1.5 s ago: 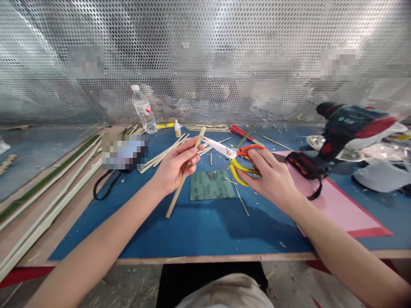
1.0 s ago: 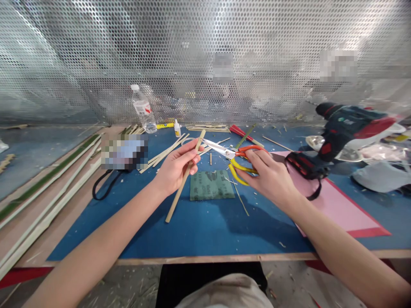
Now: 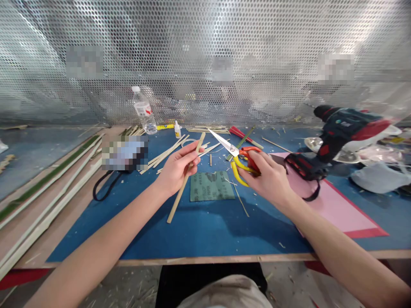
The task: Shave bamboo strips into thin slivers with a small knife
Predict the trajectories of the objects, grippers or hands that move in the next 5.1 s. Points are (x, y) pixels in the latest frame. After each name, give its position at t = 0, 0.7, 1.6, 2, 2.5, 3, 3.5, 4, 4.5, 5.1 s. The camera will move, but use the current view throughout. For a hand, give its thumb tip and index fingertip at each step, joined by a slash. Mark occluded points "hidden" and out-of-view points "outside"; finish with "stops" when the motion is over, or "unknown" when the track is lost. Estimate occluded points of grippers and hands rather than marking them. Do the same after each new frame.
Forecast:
flat bamboo strip: (186, 177) (186, 177) (181, 165) (181, 165) (179, 168) (176, 173) (178, 174) (179, 178) (179, 184) (180, 184)
scissors with orange and yellow handles: (236, 155) (233, 160) (234, 161) (234, 161) (234, 160) (233, 160) (234, 159) (233, 159) (231, 161) (230, 163)
left hand: (202, 154)/(203, 143) (202, 154)/(204, 142) (200, 158)/(203, 150) (199, 159)/(203, 152) (197, 157)/(201, 149) (197, 155)/(202, 147) (199, 155)/(203, 147) (201, 155)/(204, 149) stops
right hand: (240, 168)/(244, 155) (237, 169)/(242, 158) (240, 170)/(244, 158) (242, 170)/(245, 157) (239, 170)/(244, 157) (239, 170)/(239, 160) (240, 170)/(243, 158) (238, 171)/(242, 157) (236, 172)/(239, 159) (234, 174)/(238, 161)

